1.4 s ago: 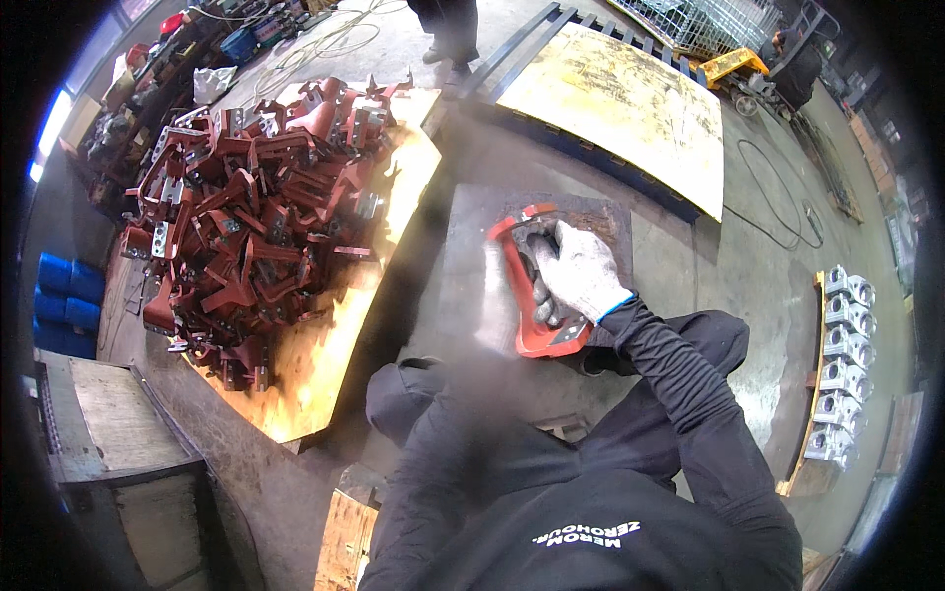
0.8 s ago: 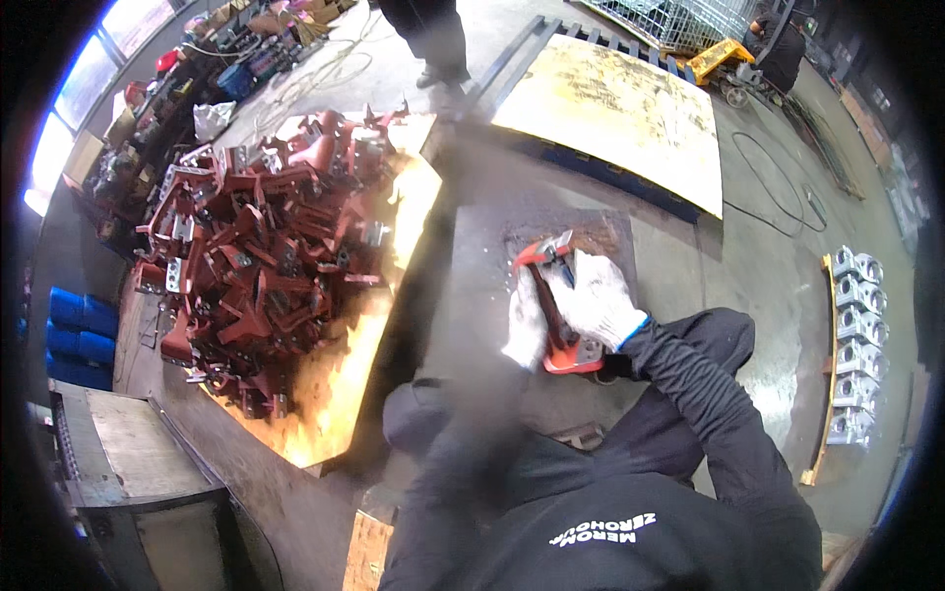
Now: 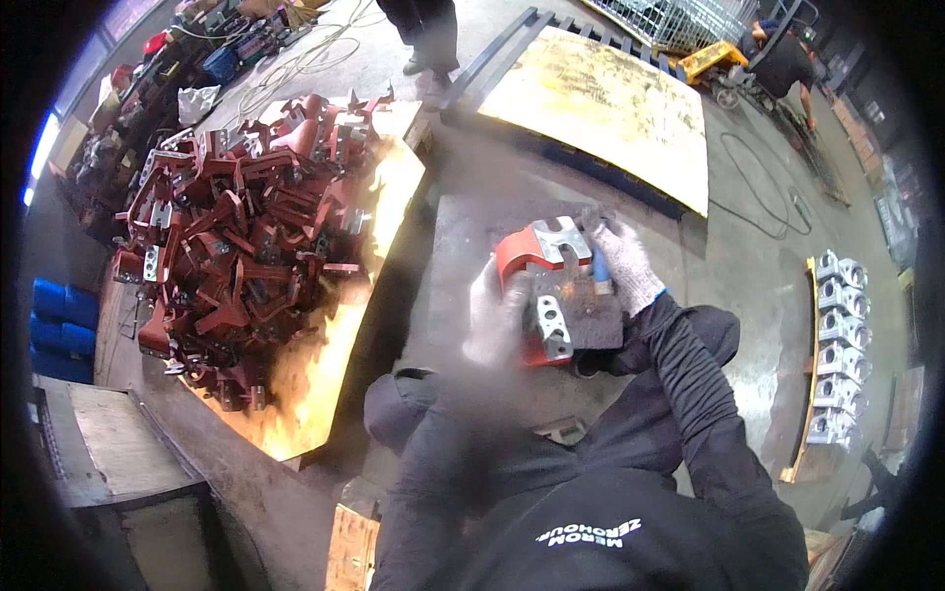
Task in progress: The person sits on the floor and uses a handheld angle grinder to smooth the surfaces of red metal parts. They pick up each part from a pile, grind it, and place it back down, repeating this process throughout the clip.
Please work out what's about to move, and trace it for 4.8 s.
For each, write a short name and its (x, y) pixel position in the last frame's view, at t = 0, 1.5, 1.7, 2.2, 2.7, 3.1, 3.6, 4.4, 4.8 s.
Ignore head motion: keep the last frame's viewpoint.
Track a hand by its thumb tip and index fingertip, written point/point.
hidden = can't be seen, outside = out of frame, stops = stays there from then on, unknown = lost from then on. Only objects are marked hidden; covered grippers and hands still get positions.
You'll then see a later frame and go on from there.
red U-shaped metal bracket: (529, 290) outside outside hidden hidden hidden hidden hidden hidden
red U-shaped metal bracket: hidden hidden hidden hidden hidden hidden (160, 227) (160, 240) (467, 277)
blue-handled deburring tool: (600, 263) (621, 295) (604, 304) (591, 259) (594, 292) (589, 292) (594, 293) (575, 292) (557, 267)
left hand: (530, 280)/(529, 266) (393, 588)/(389, 581) outside outside outside (291, 400)/(271, 391) (168, 220)/(158, 239) (164, 226)/(172, 224) (469, 264)/(462, 248)
right hand: (590, 224)/(588, 219) (600, 256)/(593, 259) (588, 272)/(580, 281) (570, 223)/(564, 231) (572, 254)/(571, 262) (573, 255)/(572, 261) (577, 254)/(575, 259) (558, 270)/(550, 259) (545, 267)/(535, 254)

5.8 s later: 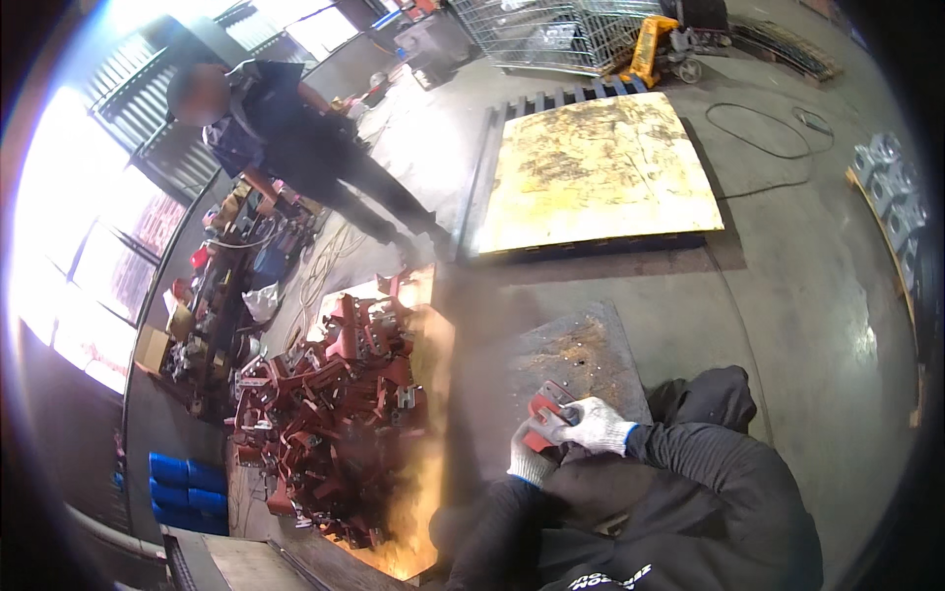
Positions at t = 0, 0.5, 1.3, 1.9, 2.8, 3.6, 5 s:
red U-shaped metal bracket: (545, 421) (485, 419) (415, 429) (530, 421) (488, 412) (494, 414) (444, 406)
blue-handled deburring tool: hidden hidden (580, 399) (600, 380) (559, 409) hidden (545, 416)
left hand: (541, 424)/(550, 413) (495, 412)/(499, 405) (408, 421)/(416, 412) (534, 411)/(537, 403) (485, 403)/(491, 396) (491, 407)/(497, 402) (454, 400)/(459, 398)
right hand: (551, 429)/(560, 431) (549, 430)/(536, 415) (560, 415)/(564, 383) (592, 386)/(592, 362) (555, 417)/(548, 395) (552, 407)/(542, 390) (538, 420)/(534, 402)

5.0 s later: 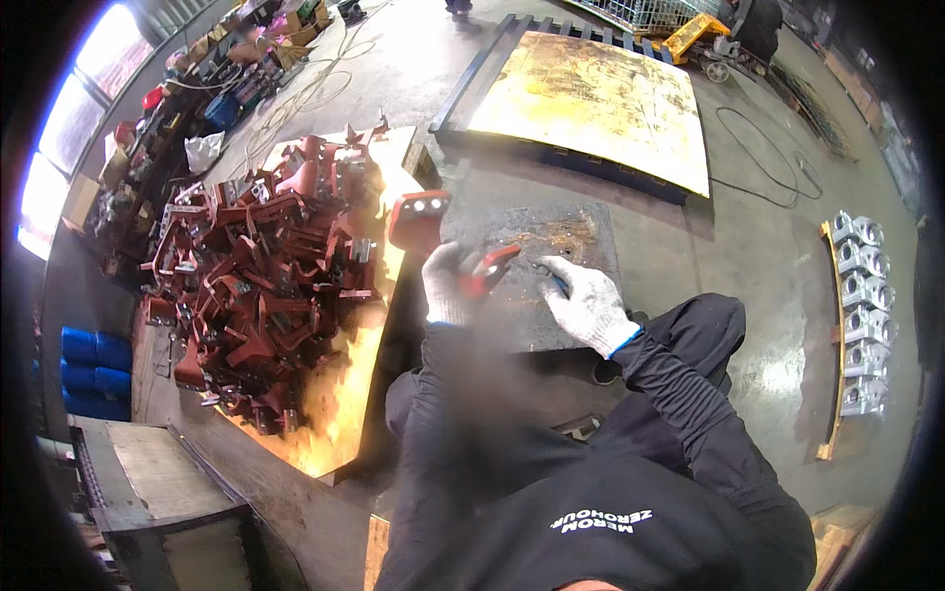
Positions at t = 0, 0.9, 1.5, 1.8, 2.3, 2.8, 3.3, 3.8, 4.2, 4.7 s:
red U-shaped metal bracket: (440, 247) (432, 254) (433, 257) (434, 256) (433, 257) (432, 258) (436, 270) (458, 264) (470, 259) (486, 263)
blue-handled deburring tool: (558, 281) (533, 279) (532, 283) (534, 284) (532, 284) (531, 285) (544, 284) (557, 283) (567, 283) (582, 251)
left hand: (455, 241)/(459, 241) (457, 248)/(451, 263) (456, 248)/(453, 260) (455, 251)/(457, 252) (454, 250)/(453, 257) (456, 248)/(448, 270) (455, 260)/(450, 282) (481, 259)/(473, 268) (492, 258)/(486, 265) (499, 264)/(489, 263)
right hand: (550, 283)/(548, 263) (523, 282)/(530, 262) (521, 286)/(527, 267) (521, 284)/(526, 267) (519, 284)/(524, 266) (523, 287)/(525, 266) (517, 298)/(525, 286) (536, 303)/(543, 294) (568, 291)/(562, 275) (567, 252)/(568, 240)

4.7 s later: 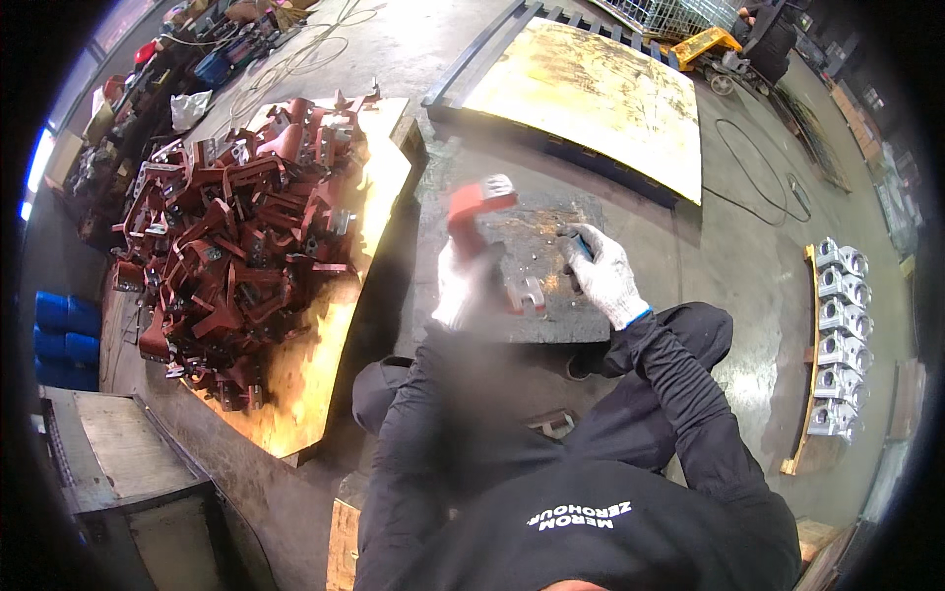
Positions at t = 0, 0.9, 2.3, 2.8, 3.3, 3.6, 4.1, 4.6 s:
red U-shaped metal bracket: (481, 247) (526, 308) (527, 312) (527, 313) (531, 321) (536, 324) (526, 299) (524, 300)
blue-handled deburring tool: (582, 245) (551, 276) (559, 295) (552, 294) (555, 294) (556, 294) (558, 293) (551, 285)
left hand: (495, 249)/(484, 247) (526, 297)/(534, 312) (533, 303)/(536, 313) (534, 305)/(534, 323) (528, 305)/(542, 303) (532, 305)/(534, 318) (518, 290)/(528, 292) (519, 286)/(531, 287)
right hand: (567, 244)/(568, 233) (549, 281)/(556, 275) (550, 298)/(561, 295) (546, 297)/(562, 297) (530, 292)/(536, 312) (554, 283)/(563, 306) (561, 303)/(560, 291) (554, 291)/(562, 283)

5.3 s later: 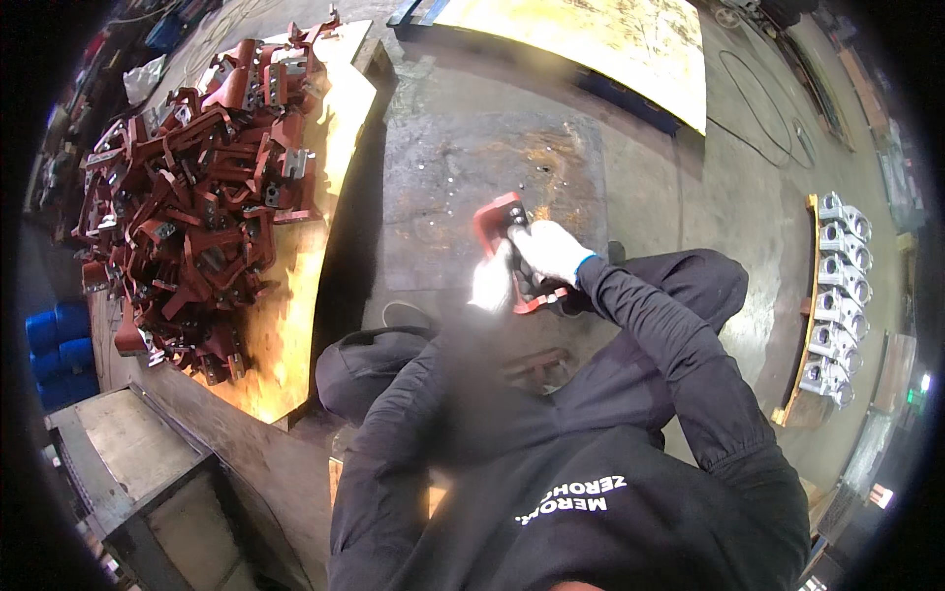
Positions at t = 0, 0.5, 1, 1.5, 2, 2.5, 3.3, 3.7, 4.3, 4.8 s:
red U-shaped metal bracket: (506, 256) (507, 247) (505, 237) (492, 242) (496, 243) (512, 233) (519, 270) (518, 280) (522, 277) (527, 278)
blue-handled deburring tool: hidden hidden (539, 218) (519, 227) (556, 223) (598, 219) (595, 251) (549, 225) (548, 225) (540, 243)
left hand: (503, 237)/(516, 258) (509, 233)/(524, 233) (496, 224)/(514, 219) (481, 228)/(511, 230) (492, 227)/(511, 226) (511, 220)/(519, 222) (522, 266)/(537, 255) (556, 267)/(511, 235) (504, 250)/(525, 257) (512, 266)/(516, 271)
right hand: (514, 236)/(527, 254) (529, 243)/(532, 262) (545, 221)/(553, 213) (517, 248)/(531, 240) (532, 218)/(544, 234) (583, 177)/(570, 205) (580, 261)/(577, 250) (543, 234)/(549, 217) (542, 230)/(552, 217) (535, 248)/(550, 249)

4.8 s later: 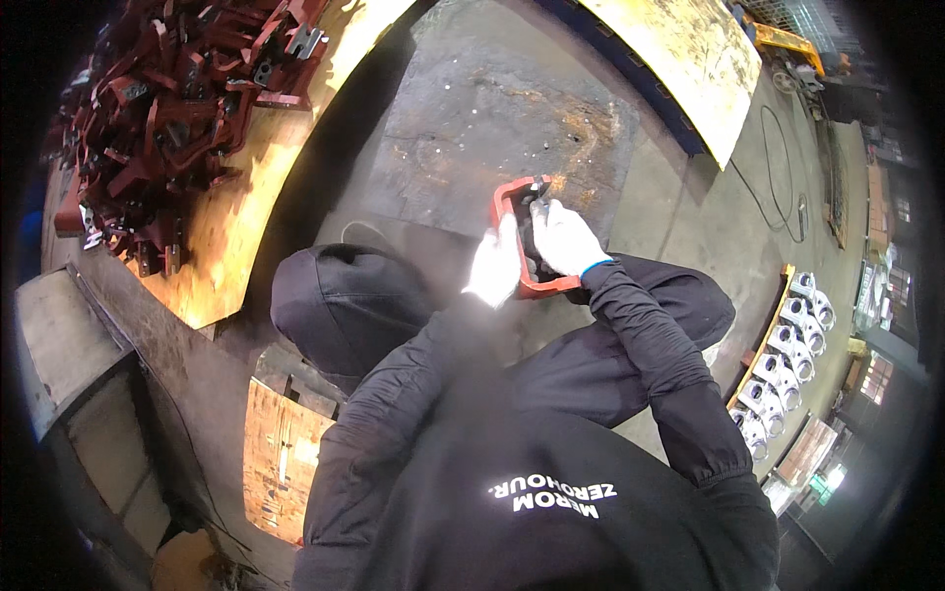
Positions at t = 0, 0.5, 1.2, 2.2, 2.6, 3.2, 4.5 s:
red U-shaped metal bracket: (517, 239) (512, 237) (503, 235) (498, 236) (497, 206) (291, 424) hidden
blue-handled deburring tool: (542, 208) (547, 215) (513, 216) (552, 235) (598, 241) (565, 196) (635, 160)
left hand: (507, 223)/(506, 228) (501, 219)/(501, 229) (487, 214)/(500, 219) (494, 212)/(509, 209) (464, 182)/(478, 158) (298, 428)/(284, 430) (220, 273)/(203, 268)
right hand: (536, 212)/(548, 218) (527, 209)/(534, 201) (510, 217)/(514, 229) (544, 205)/(544, 233) (585, 191)/(575, 198) (539, 170)/(545, 178) (613, 159)/(617, 160)

